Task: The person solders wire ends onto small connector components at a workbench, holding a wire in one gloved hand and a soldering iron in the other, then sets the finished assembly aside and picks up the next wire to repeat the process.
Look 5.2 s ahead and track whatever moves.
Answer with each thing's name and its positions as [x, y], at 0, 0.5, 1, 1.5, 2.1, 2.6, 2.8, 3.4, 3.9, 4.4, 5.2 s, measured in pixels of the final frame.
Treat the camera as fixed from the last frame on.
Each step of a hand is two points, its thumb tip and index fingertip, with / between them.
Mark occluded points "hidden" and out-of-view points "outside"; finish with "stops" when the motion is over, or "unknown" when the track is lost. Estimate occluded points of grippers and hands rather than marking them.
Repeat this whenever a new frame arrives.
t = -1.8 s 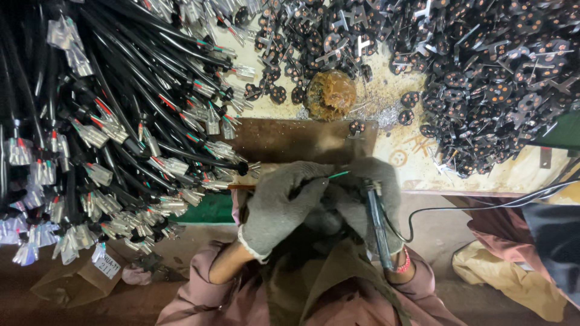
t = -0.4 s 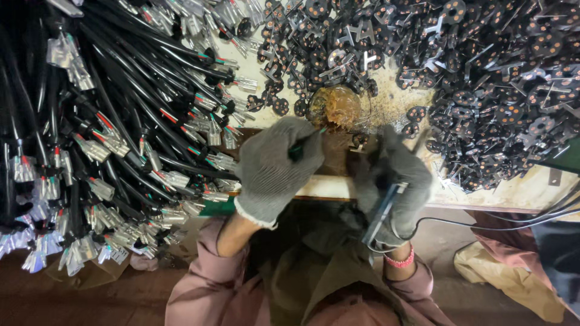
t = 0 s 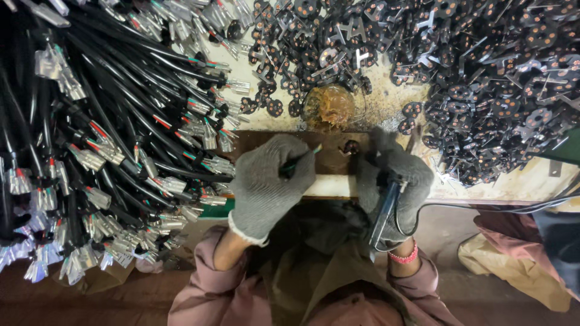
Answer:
blue-handled soldering iron: [391, 192] [394, 215] [374, 211] [368, 212] [371, 211] [372, 213] [370, 211] [371, 215] [371, 214] [374, 208] [377, 209]
black cable with red and green wires: [292, 165] [315, 172] [319, 170] [329, 152] stops
round black connector disc: [351, 148] [335, 157] stops
left hand: [310, 156]/[301, 153] [324, 174]/[320, 167] [326, 172]/[320, 166] [335, 176]/[327, 167] [331, 173]/[327, 165] [331, 175]/[326, 163] [330, 173]/[326, 161] [331, 176]/[328, 160] stops
right hand: [354, 155]/[367, 155] [365, 203]/[375, 181] [359, 209]/[365, 192] [357, 205]/[359, 192] [355, 205]/[362, 189] [353, 205]/[362, 188] [353, 203]/[362, 187] [361, 210]/[363, 194] [352, 204]/[359, 191] [355, 200]/[361, 190] [354, 200]/[360, 188]

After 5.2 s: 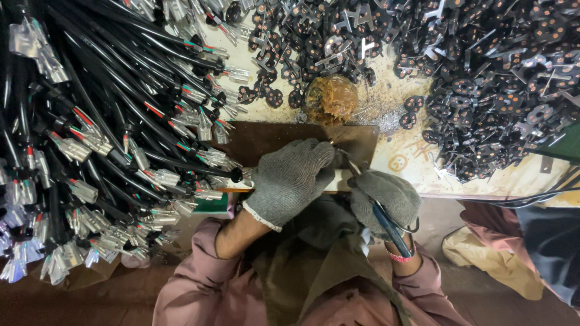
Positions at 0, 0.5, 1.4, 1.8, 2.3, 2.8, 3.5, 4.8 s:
blue-handled soldering iron: [374, 204] [371, 207] [406, 230] [365, 186] [373, 201] [384, 201] [381, 212] [397, 201]
black cable with red and green wires: [330, 144] [330, 144] hidden hidden [325, 162] [321, 181] [322, 183] [334, 168]
round black connector disc: [336, 152] [336, 152] [340, 158] [335, 157] [330, 155] [335, 155] [327, 154] [327, 141]
left hand: [330, 172]/[329, 153] [331, 173]/[329, 152] [331, 168]/[329, 165] [340, 172]/[333, 160] [324, 165]/[323, 160] [331, 191]/[325, 166] [314, 196]/[321, 172] [334, 183]/[334, 169]
right hand: [352, 194]/[358, 182] [352, 195]/[357, 182] [376, 188]/[390, 176] [349, 158]/[366, 147] [342, 183]/[351, 162] [343, 183]/[344, 174] [335, 183]/[344, 179] [365, 182]/[374, 174]

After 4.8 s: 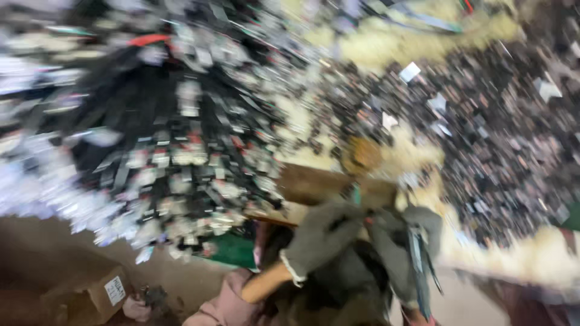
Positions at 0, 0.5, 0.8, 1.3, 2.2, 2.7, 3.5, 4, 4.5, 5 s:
blue-handled soldering iron: [416, 254] [412, 243] [428, 245] [415, 248] [386, 241] [385, 238] [400, 256] [381, 258] [385, 257] [387, 260]
black cable with red and green wires: [359, 214] [357, 213] [326, 144] [327, 194] [348, 206] [353, 206] stops
round black connector disc: [355, 187] [349, 188] [304, 114] [316, 168] [352, 205] stops
left hand: [358, 224]/[359, 212] [355, 221]/[353, 214] [327, 156]/[328, 152] [341, 196]/[336, 193] [341, 207]/[341, 200] [346, 215]/[351, 202] [350, 210]/[347, 205] [352, 217]/[348, 208] [353, 223]/[351, 207] [352, 223]/[353, 204]
right hand: [386, 233]/[394, 226] [384, 229]/[409, 215] [398, 216]/[414, 209] [384, 216]/[387, 209] [362, 213]/[367, 203] [358, 219]/[363, 200] [372, 235]/[383, 219] [362, 254]/[373, 240] [364, 253]/[375, 238] [368, 255]/[379, 239]

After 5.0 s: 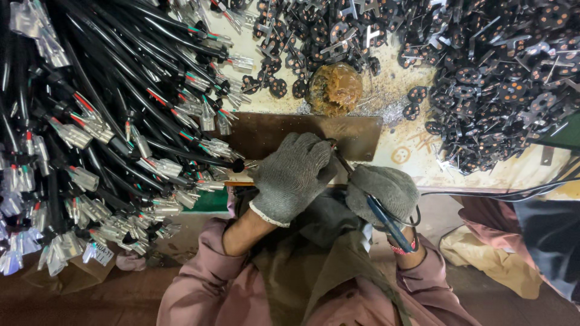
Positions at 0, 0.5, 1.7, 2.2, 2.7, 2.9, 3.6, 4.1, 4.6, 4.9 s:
blue-handled soldering iron: [370, 199] [372, 199] [374, 195] [388, 196] [435, 185] [409, 193] [430, 222] [377, 175] [420, 161] [421, 159]
black cable with red and green wires: [331, 149] hidden hidden hidden [309, 151] [310, 151] [308, 153] [362, 143] [476, 123] outside
round black connector disc: [332, 144] [332, 143] [334, 145] [331, 143] [313, 148] [312, 149] [313, 149] [343, 147] hidden hidden
left hand: [331, 168]/[329, 147] [330, 162]/[327, 148] [334, 165]/[327, 151] [329, 157]/[325, 149] [309, 156]/[307, 152] [307, 158]/[304, 153] [307, 157]/[306, 154] [338, 177]/[333, 164] [370, 237]/[364, 180] [376, 193]/[378, 159]
right hand: [349, 196]/[360, 179] [351, 195]/[359, 176] [353, 183]/[360, 168] [362, 178]/[370, 165] [395, 160]/[409, 148] [378, 148]/[382, 135] [394, 177]/[398, 165] [356, 160]/[372, 150] [376, 151]/[382, 138] [386, 146]/[386, 138]

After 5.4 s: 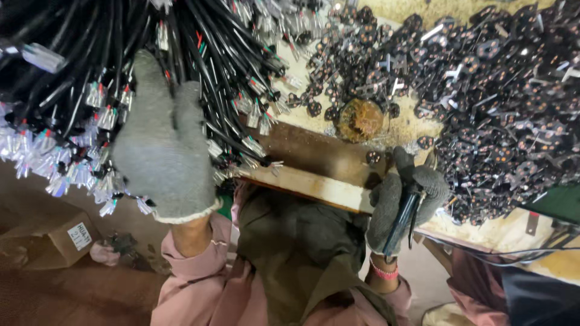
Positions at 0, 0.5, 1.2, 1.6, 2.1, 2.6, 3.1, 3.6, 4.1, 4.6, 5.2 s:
blue-handled soldering iron: [411, 201] [374, 244] [375, 230] [382, 230] [380, 232] [396, 223] [394, 207] [390, 231] [373, 229] stops
round black connector disc: [373, 158] [373, 158] [373, 158] [373, 158] [373, 158] [373, 158] [366, 164] [351, 170] stops
black cable with red and green wires: hidden hidden [325, 189] [331, 198] [329, 198] [331, 199] [326, 150] [328, 181] [333, 180] [260, 186] [259, 188]
left hand: [197, 90]/[161, 65] [348, 198]/[364, 183] [328, 194]/[329, 188] [330, 205]/[335, 190] [327, 202]/[327, 194] [340, 202]/[339, 194] [346, 147]/[334, 142] [336, 179]/[331, 176] [339, 182]/[334, 177] [344, 187]/[342, 174] [344, 186]/[340, 177]
right hand: [391, 176]/[399, 173] [370, 204]/[372, 203] [362, 212]/[362, 203] [342, 200]/[349, 190] [340, 208]/[346, 200] [357, 205]/[385, 202] [368, 177]/[384, 173] [362, 205]/[378, 196] [357, 215]/[364, 205] [355, 218]/[364, 205] [355, 222]/[366, 205]

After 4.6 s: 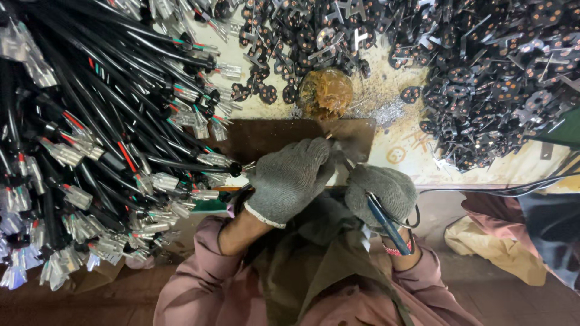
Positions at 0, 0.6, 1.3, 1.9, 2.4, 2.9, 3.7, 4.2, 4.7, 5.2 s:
blue-handled soldering iron: [372, 199] [375, 200] [373, 199] [370, 196] [373, 196] [379, 199] [368, 183] [369, 182] [415, 214] [365, 176]
right hand: [352, 192]/[358, 176] [353, 194]/[360, 175] [348, 189]/[357, 173] [348, 186]/[357, 174] [350, 184]/[360, 173] [352, 184]/[359, 172] [344, 166]/[358, 156] [340, 166]/[355, 149] [407, 199]/[402, 181] [343, 151]/[366, 139]

